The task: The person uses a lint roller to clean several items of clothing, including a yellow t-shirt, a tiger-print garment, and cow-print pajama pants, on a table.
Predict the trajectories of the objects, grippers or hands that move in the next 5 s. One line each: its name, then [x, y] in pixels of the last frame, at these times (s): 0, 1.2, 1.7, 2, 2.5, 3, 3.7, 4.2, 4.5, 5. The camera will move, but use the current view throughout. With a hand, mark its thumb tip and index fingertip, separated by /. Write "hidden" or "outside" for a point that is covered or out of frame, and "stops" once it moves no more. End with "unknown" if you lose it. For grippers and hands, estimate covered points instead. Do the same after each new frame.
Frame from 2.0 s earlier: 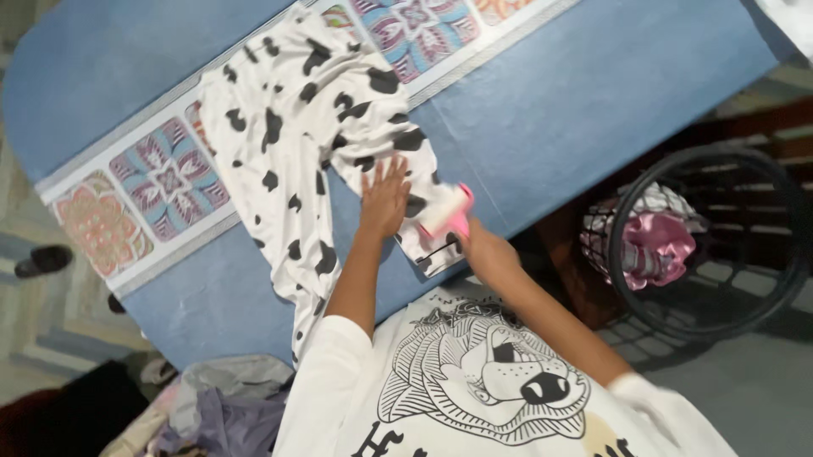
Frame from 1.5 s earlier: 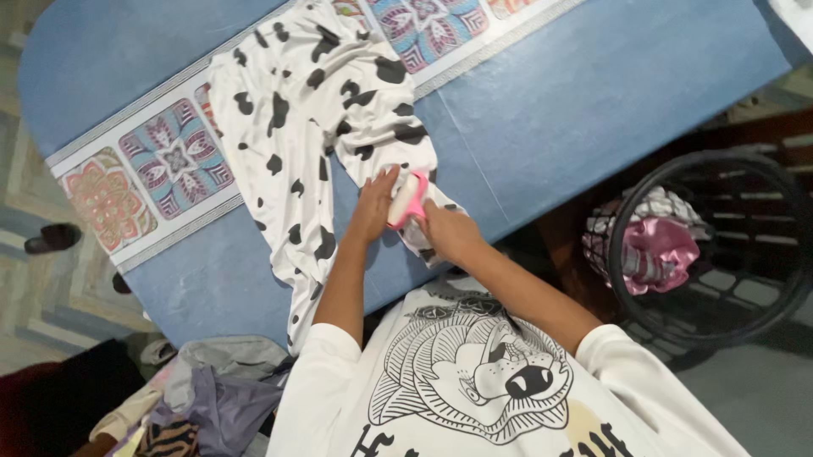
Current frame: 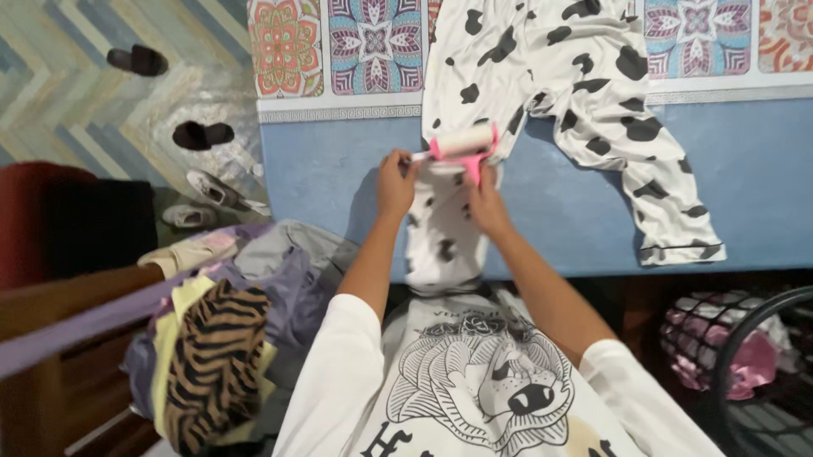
pink lint roller: [466, 149] [570, 220] [500, 214] [640, 242] [621, 201] [656, 151] [612, 166] [719, 234] [687, 225] [747, 220]
cow-print pajama pants: [531, 102] [525, 109] [533, 104] [533, 104] [533, 104] [572, 116] [546, 172] [570, 231] [582, 235] [639, 245]
left hand: [416, 165]/[409, 161] [470, 209]/[482, 173] [473, 211]/[482, 179] [487, 202]/[497, 168] [518, 194]/[526, 161] [597, 189]/[586, 168] [547, 201]/[539, 180] [578, 236]/[584, 229] [586, 210]/[604, 205] [672, 240]/[645, 216]
right hand: [471, 177]/[481, 159] [563, 246]/[581, 232] [512, 220]/[523, 227] [644, 245]/[662, 251] [631, 203]/[637, 207] [665, 177]/[672, 162] [608, 191]/[601, 197] [685, 253]/[685, 240] [662, 262]/[647, 234] [691, 283]/[684, 245]

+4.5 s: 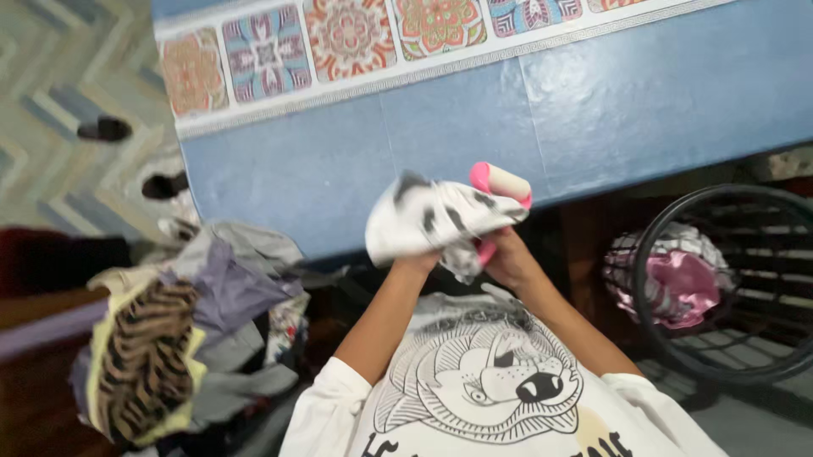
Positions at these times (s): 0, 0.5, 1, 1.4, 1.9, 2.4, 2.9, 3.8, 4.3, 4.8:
pink lint roller: [500, 193] [542, 178] [606, 97] [611, 92] [598, 5] outside [566, 0] [531, 91] [542, 57] [555, 26]
cow-print pajama pants: [438, 221] [469, 218] [483, 203] [497, 218] [481, 167] [468, 109] [440, 121] [514, 163] stops
left hand: [419, 197]/[438, 189] [486, 209]/[463, 192] [416, 217]/[406, 205] [409, 236]/[412, 229] [381, 143]/[375, 140] outside/[358, 1] [474, 57]/[486, 24] [527, 60]/[538, 47] [521, 48]/[527, 26] [517, 69]/[525, 23]
right hand: [485, 231]/[474, 208] [512, 245]/[501, 211] [590, 156]/[585, 149] [600, 156]/[597, 144] [573, 69]/[575, 62] outside [535, 37]/[538, 25] [545, 99]/[531, 118] [556, 73]/[546, 78] [575, 36]/[562, 71]

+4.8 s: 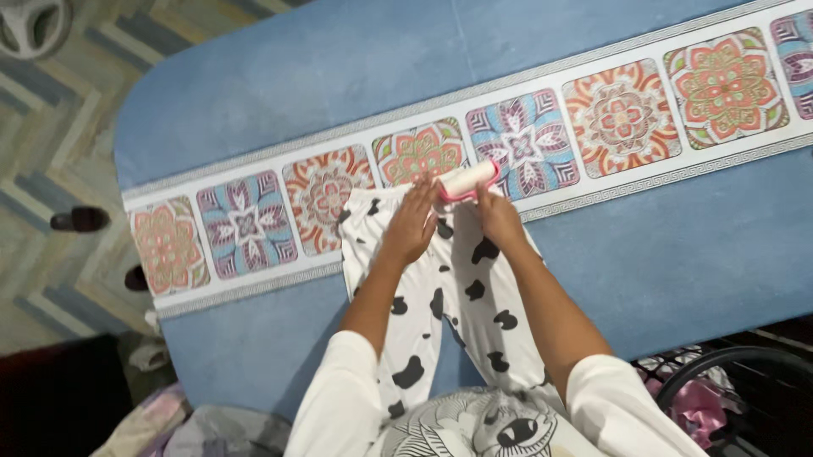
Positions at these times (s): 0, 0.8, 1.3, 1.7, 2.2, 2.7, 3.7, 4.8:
pink lint roller: [469, 183] [424, 217] [326, 213] [312, 259] [325, 286] [394, 296] [495, 356] [538, 342]
cow-print pajama pants: [442, 298] [442, 298] [381, 299] [363, 298] [366, 293] [369, 297] [442, 313] [439, 313]
left hand: [436, 220]/[436, 187] [369, 243]/[360, 213] [327, 279]/[305, 264] [296, 277]/[285, 275] [290, 301]/[286, 305] [362, 310]/[357, 290] [458, 339]/[457, 306] [447, 334]/[437, 308]
right hand: [483, 191]/[483, 214] [427, 233]/[439, 233] [333, 230]/[349, 223] [320, 270]/[336, 264] [334, 298]/[349, 288] [402, 308]/[421, 309] [499, 370]/[515, 378] [548, 356]/[561, 350]

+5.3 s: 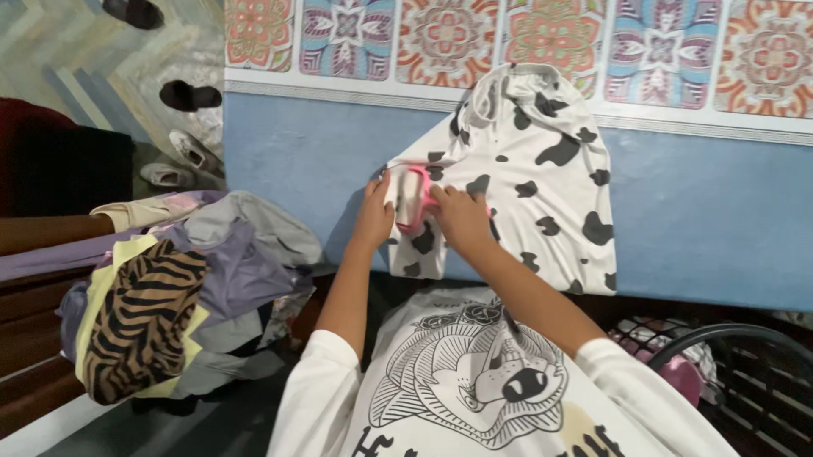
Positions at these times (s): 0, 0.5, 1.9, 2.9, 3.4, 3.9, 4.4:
pink lint roller: [414, 199] [408, 197] [388, 224] [502, 184] [541, 22] [603, 177] [633, 292]
cow-print pajama pants: [502, 190] [481, 193] [484, 192] [492, 152] [520, 61] [517, 44] [532, 94]
left hand: [389, 204]/[387, 172] [393, 221]/[366, 182] [341, 243]/[333, 243] [467, 173]/[472, 143] [522, 23]/outside [567, 184]/[586, 147] [559, 251]/[569, 233]
right hand: [430, 210]/[437, 198] [416, 195]/[431, 198] [389, 215]/[392, 210] [511, 198]/[510, 179] [545, 28]/[546, 14] [609, 196]/[605, 180] [629, 306]/[635, 292]

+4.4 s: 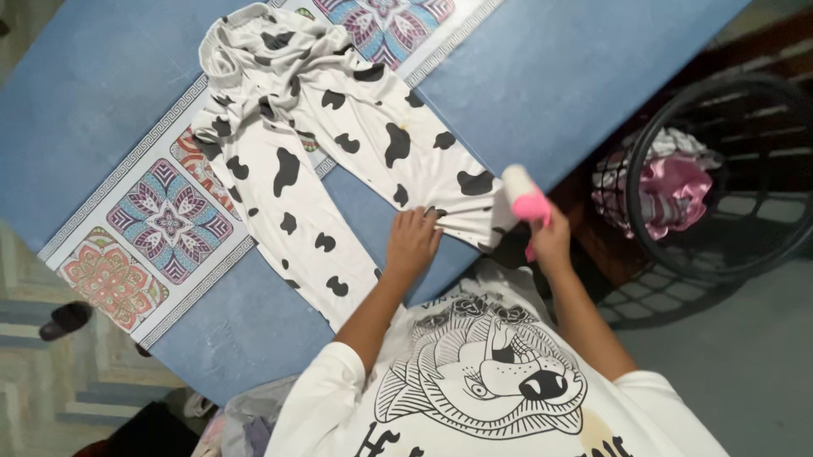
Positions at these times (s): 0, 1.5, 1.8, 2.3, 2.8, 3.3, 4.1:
pink lint roller: [527, 202] [437, 36] [416, 20] [473, 148] [538, 205] [494, 182] [564, 211]
cow-print pajama pants: [318, 146] [384, 99] [366, 100] [337, 124] stops
left hand: [442, 231]/[435, 212] [406, 99]/[352, 57] [378, 65]/[367, 42] [418, 115]/[407, 79] [459, 149]/[459, 117] [437, 166]/[424, 129] [500, 202]/[507, 155]
right hand: [533, 216]/[529, 199] [431, 45]/[418, 2] [433, 43]/[446, 18] [488, 167]/[497, 166] [543, 218]/[558, 219] [509, 198]/[503, 194] [579, 211]/[585, 209]

